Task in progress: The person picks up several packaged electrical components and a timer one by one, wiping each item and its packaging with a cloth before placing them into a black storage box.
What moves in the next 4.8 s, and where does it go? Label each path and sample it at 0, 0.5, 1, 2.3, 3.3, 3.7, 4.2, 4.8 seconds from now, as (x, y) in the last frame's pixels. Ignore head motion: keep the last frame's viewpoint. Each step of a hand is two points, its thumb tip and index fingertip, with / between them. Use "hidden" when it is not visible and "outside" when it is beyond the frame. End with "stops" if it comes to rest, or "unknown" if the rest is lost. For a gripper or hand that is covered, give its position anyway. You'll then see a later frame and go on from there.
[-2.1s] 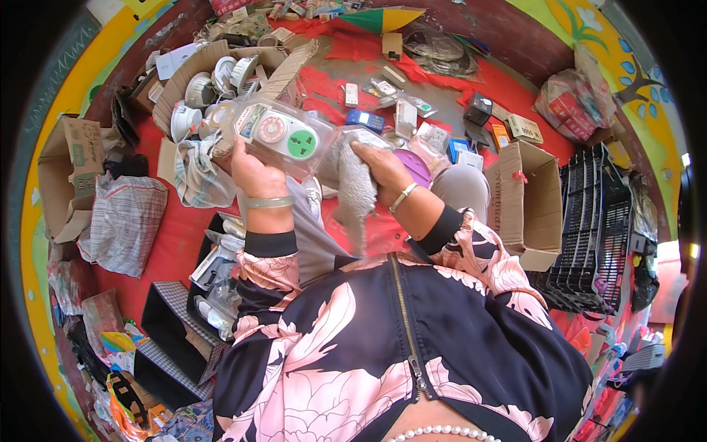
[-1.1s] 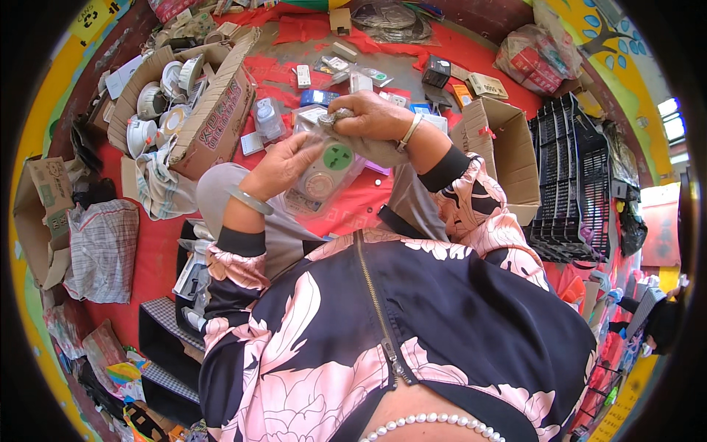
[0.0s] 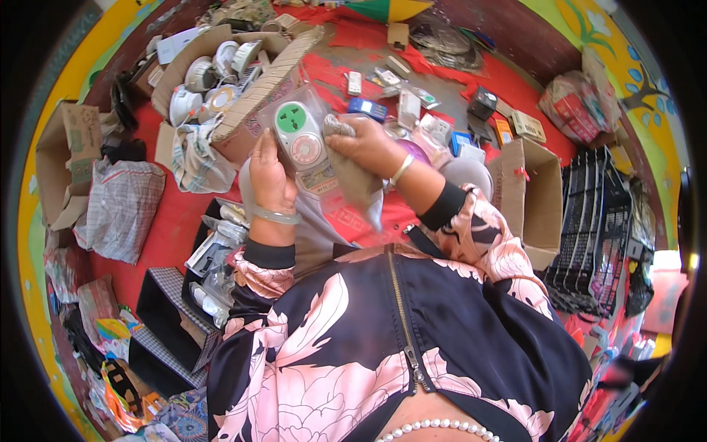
packaged timer with green socket: (304, 144) (172, 254) (164, 235) hidden hidden hidden (219, 269) (219, 269)
grey wiping cloth: (353, 175) (390, 185) (406, 178) (429, 131) (418, 131) (446, 108) (453, 110) (363, 101)
packaged white timer with grey dial: (313, 116) (313, 116) (313, 116) (313, 116) (315, 111) (321, 116) (345, 101) (350, 75)
left hand: (266, 132)/(280, 122) (157, 241)/(158, 212) (158, 233)/(164, 219) (276, 110)/(274, 107) (328, 126)/(300, 119) (321, 113)/(314, 117) (322, 102)/(349, 101) (331, 98)/(354, 94)
right hand: (329, 141)/(330, 136) (370, 157)/(369, 159) (395, 143)/(396, 135) (415, 101)/(413, 102) (415, 130)/(416, 124) (482, 93)/(462, 80) (489, 95)/(473, 85) (379, 86)/(378, 73)

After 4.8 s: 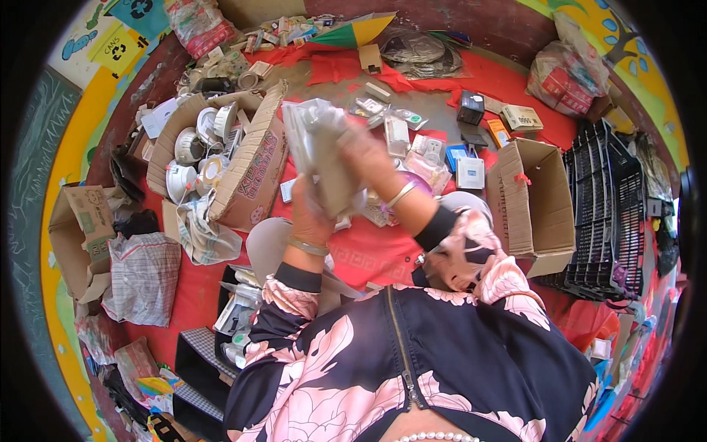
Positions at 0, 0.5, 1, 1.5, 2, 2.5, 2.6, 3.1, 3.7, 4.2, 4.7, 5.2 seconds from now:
grey wiping cloth: (331, 164) (315, 204) (317, 142) (355, 153) (340, 143) (399, 120) (375, 116) (418, 115) (369, 114) (370, 180) (309, 186) (388, 132)
packaged white timer with grey dial: (309, 144) (294, 153) (322, 149) (278, 160) (341, 193) (348, 170) (348, 166) (371, 170) (339, 176) (306, 168) (317, 151) (305, 154)
left hand: (298, 172)/(323, 156) (269, 180)/(299, 155) (292, 178)/(321, 154) (258, 183)/(291, 152) (324, 193)/(353, 183) (327, 182)/(354, 173) (327, 180)/(355, 174) (352, 202)/(363, 174) (295, 185)/(345, 164) (274, 183)/(303, 158) (292, 175)/(318, 160) (273, 176)/(309, 145)
right hand: (343, 144)/(340, 128) (340, 211)/(320, 200) (306, 184)/(293, 160) (367, 127)/(358, 122) (344, 146)/(349, 116) (417, 94)/(413, 89) (379, 117)/(382, 101) (425, 91)/(426, 91) (370, 111)/(362, 109) (377, 169)/(364, 165) (327, 194)/(311, 185) (388, 114)/(383, 99)

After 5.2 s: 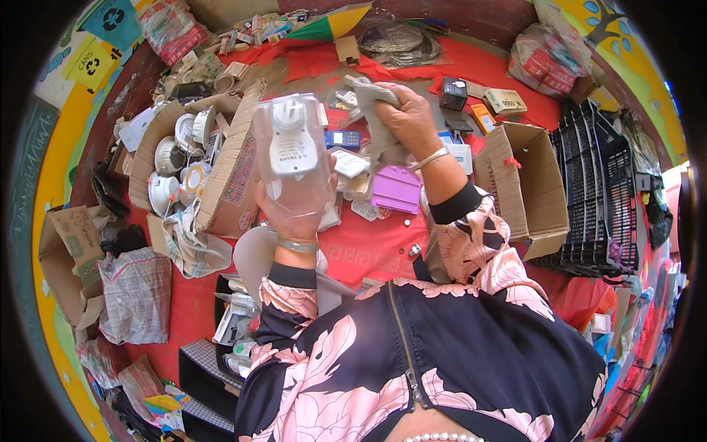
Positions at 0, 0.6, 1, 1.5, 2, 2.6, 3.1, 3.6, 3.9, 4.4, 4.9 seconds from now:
grey wiping cloth: (379, 124) (355, 157) (387, 150) (369, 176) (390, 156) (380, 182) (381, 183) (373, 189) (370, 185) (405, 177) (371, 200)
packaged white timer with grey dial: (294, 152) (311, 164) (313, 163) (337, 185) (333, 189) (336, 192) (339, 190) (337, 190) (338, 195) (315, 193) (318, 189)
left hand: (260, 178)/(296, 142) (281, 185)/(311, 149) (281, 189)/(313, 144) (297, 190)/(319, 157) (311, 188)/(313, 164) (327, 196)/(327, 165) (331, 202)/(331, 170) (329, 200)/(330, 170) (330, 202)/(332, 171) (292, 194)/(293, 166) (308, 195)/(304, 166)
right hand: (378, 105)/(372, 89) (344, 138)/(344, 135) (371, 114)/(360, 115) (346, 148)/(343, 141) (370, 131)/(361, 126) (353, 164)/(353, 153) (358, 158)/(361, 148) (352, 159)/(358, 151) (350, 149)/(356, 141) (378, 160)/(378, 152) (346, 172)/(349, 165)

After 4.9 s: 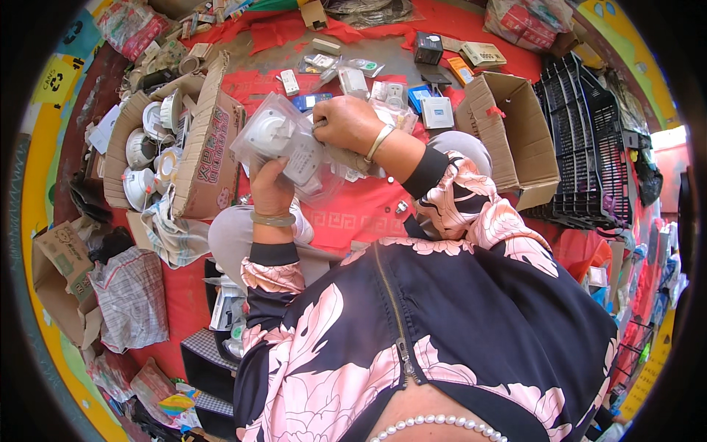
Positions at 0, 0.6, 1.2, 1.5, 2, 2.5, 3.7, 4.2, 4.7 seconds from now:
grey wiping cloth: (348, 158) (383, 159) (292, 102) (292, 117) (362, 135) (332, 147) (426, 42) (309, 119) (382, 68)
packaged white timer with grey dial: (289, 152) (235, 154) (307, 156) (300, 145) (300, 144) (316, 151) (323, 158) (333, 168) (318, 150)
left hand: (280, 160)/(272, 132) (211, 167)/(212, 148) (295, 139)/(287, 117) (318, 146)/(305, 126) (294, 148)/(284, 118) (335, 148)/(307, 115) (313, 160)/(313, 124) (319, 157)/(317, 119) (302, 150)/(304, 123)
right hand: (317, 131)/(320, 124) (365, 155)/(362, 148) (308, 97)/(300, 68) (290, 147)/(272, 130) (340, 120)/(332, 112) (318, 127)/(307, 94) (452, 4)/outside (314, 136)/(303, 113) (412, 42)/(403, 32)

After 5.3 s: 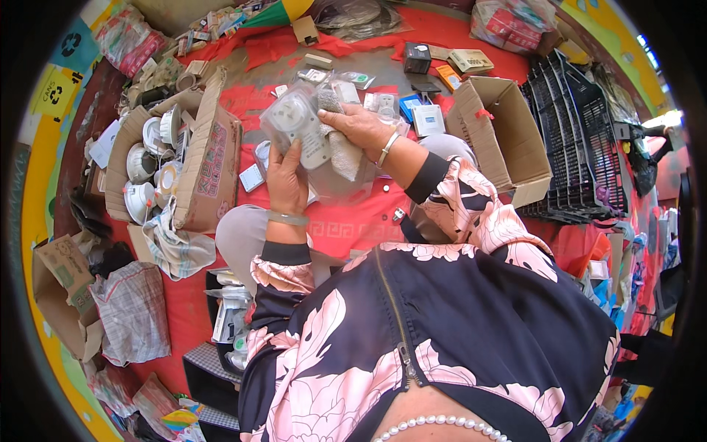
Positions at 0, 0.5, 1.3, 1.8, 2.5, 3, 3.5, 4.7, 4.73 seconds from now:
grey wiping cloth: (340, 138) (321, 124) (302, 126) (328, 129) (353, 141) (369, 141) (308, 137) (333, 162) (332, 160)
packaged white timer with grey dial: (309, 141) (299, 128) (305, 155) (324, 165) (325, 158) (323, 159) (317, 164) (275, 149) (273, 148)
left hand: (294, 142)/(289, 124) (274, 147)/(294, 126) (269, 146)/(295, 124) (296, 146)/(317, 127) (328, 162)/(320, 128) (301, 150)/(309, 127) (267, 143)/(288, 123) (231, 156)/(254, 127) (232, 155)/(254, 126)
right hand: (319, 113)/(313, 118) (307, 148)/(311, 118) (305, 174)/(285, 146) (323, 92)/(328, 95) (327, 118)/(336, 110) (343, 113)/(337, 111) (301, 141)/(290, 121) (327, 181)/(311, 165) (330, 171)/(316, 155)

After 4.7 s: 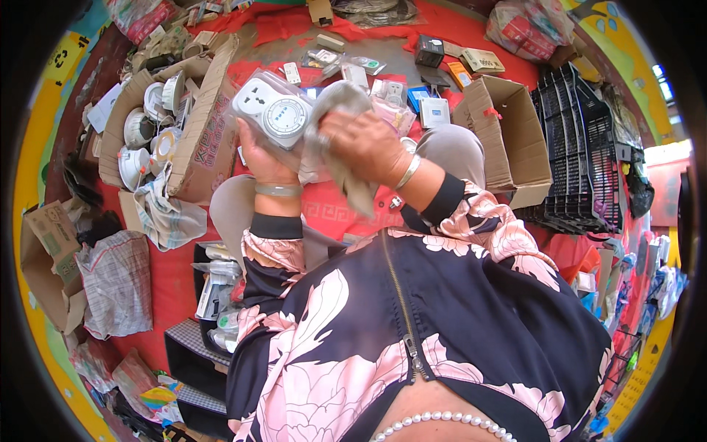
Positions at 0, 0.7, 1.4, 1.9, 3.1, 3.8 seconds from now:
grey wiping cloth: (340, 135) (353, 157) (358, 152) (371, 147) (468, 102) (449, 110)
packaged white timer with grey dial: (281, 117) (267, 132) (228, 320) (229, 305) hidden hidden
left hand: (236, 120)/(263, 93) (253, 153)/(254, 129) (221, 324)/(218, 320) (224, 313)/(213, 323) (199, 250)/(205, 238) (444, 353)/(460, 278)
right hand: (337, 146)/(324, 128) (328, 107)/(318, 102) (347, 94)/(342, 102) (357, 99)/(357, 98) (492, 83)/(473, 79) (482, 68)/(465, 64)

